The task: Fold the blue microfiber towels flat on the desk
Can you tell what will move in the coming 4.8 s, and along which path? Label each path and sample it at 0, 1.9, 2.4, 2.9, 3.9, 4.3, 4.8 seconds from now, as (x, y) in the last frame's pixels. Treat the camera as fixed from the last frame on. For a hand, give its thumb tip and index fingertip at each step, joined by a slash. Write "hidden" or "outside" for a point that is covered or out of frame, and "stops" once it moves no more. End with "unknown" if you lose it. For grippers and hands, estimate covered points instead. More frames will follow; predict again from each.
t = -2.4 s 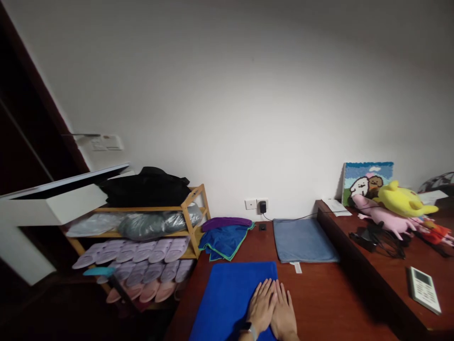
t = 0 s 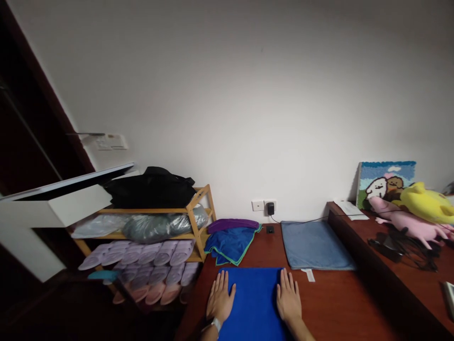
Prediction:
royal blue microfiber towel: (250, 308) (250, 308) (247, 317) (255, 323) outside outside outside

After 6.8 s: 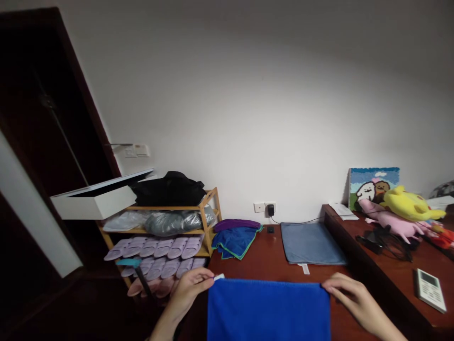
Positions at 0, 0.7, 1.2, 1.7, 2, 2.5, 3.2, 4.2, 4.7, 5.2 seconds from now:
royal blue microfiber towel: (269, 318) (261, 291) (260, 298) stops
left hand: (214, 280)/(212, 277) (237, 262)/(235, 257) (238, 302)/(236, 285) (246, 288)/(244, 275) (250, 286)/(248, 272) (271, 280)/(270, 266) (235, 277)/(235, 265) (236, 278)/(237, 267) (236, 309)/(235, 290) (262, 302)/(262, 283)
right hand: (330, 290)/(324, 293) (290, 265)/(286, 262) (281, 301)/(283, 286) (280, 278)/(285, 267) (281, 279)/(287, 268) stops

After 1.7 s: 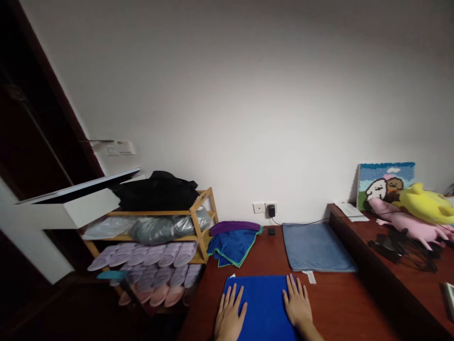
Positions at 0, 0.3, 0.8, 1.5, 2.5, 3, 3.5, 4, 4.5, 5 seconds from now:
left hand: (244, 303)/(242, 286) (248, 299)/(246, 283) (272, 293)/(271, 275) (231, 289)/(232, 274) (232, 290)/(233, 277) (233, 327)/(231, 304) (262, 319)/(262, 296) (227, 323)/(226, 301) (283, 299)/(283, 282) (238, 296)/(233, 281)

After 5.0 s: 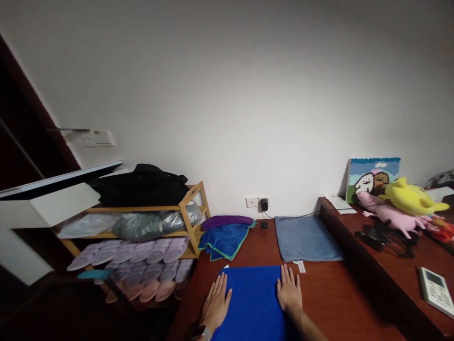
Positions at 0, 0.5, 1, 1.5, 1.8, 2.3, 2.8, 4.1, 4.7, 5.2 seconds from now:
left hand: (230, 290)/(226, 275) (270, 293)/(268, 275) (249, 302)/(246, 284) (235, 307)/(233, 287) (279, 313)/(279, 292) (242, 323)/(238, 300) (224, 331)/(220, 308) (222, 338)/(219, 313) (269, 300)/(268, 282) (253, 287)/(251, 272)
right hand: (279, 280)/(282, 267) (281, 292)/(284, 278) (282, 292)/(284, 277) (280, 296)/(283, 280) (281, 314)/(283, 296) (282, 312)/(285, 293) (282, 311)/(286, 292) (284, 330)/(288, 308) (278, 287)/(281, 272) (279, 285)/(282, 271)

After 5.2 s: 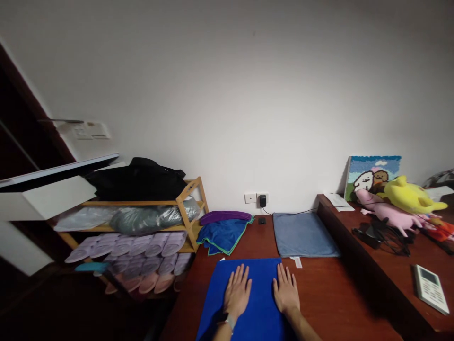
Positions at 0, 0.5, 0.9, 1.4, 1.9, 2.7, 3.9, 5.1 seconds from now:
left hand: (250, 280)/(248, 265) (226, 286)/(225, 271) (226, 286)/(229, 271) (271, 271)/(271, 260) (227, 271)/(226, 258) (261, 276)/(259, 262) (269, 285)/(268, 267) (229, 289)/(226, 273)
right hand: (275, 279)/(279, 265) (273, 273)/(276, 259) (272, 271)/(278, 259) (274, 272)/(277, 260) (273, 271)/(278, 259) (274, 272)/(278, 259) (274, 284)/(277, 269) (273, 296)/(279, 281)

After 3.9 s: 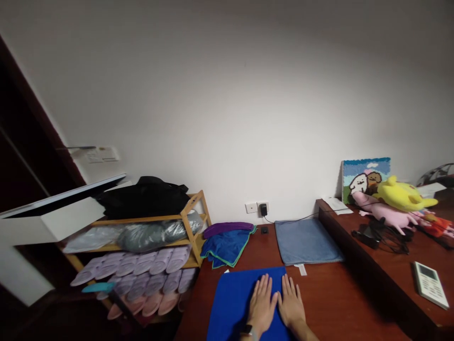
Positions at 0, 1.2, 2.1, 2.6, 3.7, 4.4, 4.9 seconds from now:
royal blue microfiber towel: (251, 304) (251, 304) (251, 304) (251, 304) (251, 304) (249, 314) (298, 339)
left hand: (274, 296)/(272, 278) (235, 304)/(230, 288) (235, 319)/(229, 300) (225, 323)/(220, 304) outside/(223, 332) unknown
right hand: (279, 296)/(281, 280) (279, 308)/(284, 292) (279, 306)/(284, 289) (283, 325)/(286, 304) (284, 326)/(286, 305) outside (361, 318)/(352, 309)

